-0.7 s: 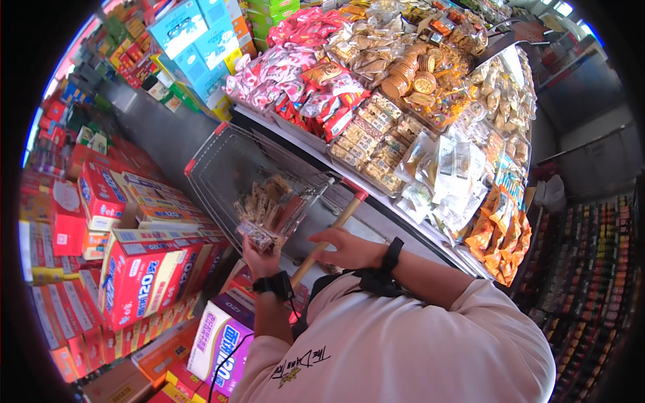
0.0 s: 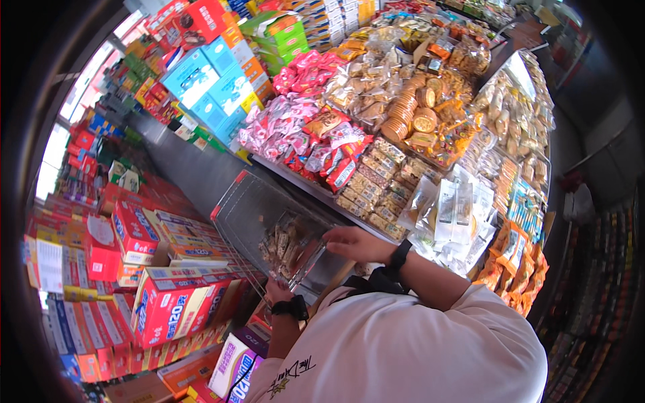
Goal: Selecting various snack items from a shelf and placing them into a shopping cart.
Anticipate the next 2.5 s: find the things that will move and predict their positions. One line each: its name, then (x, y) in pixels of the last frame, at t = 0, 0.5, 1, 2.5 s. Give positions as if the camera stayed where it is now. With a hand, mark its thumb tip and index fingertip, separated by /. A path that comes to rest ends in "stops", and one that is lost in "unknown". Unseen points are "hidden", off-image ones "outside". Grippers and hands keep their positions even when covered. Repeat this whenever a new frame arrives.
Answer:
clear pack of nut snack bars: hidden hidden (400, 165) (333, 218)
left hand: (269, 273)/(273, 276) (277, 275)/(280, 275) (272, 272)/(276, 271) (356, 243)/(350, 219)
right hand: (330, 243)/(326, 236) (401, 171)/(406, 162) (398, 166)/(402, 154) (326, 226)/(328, 198)

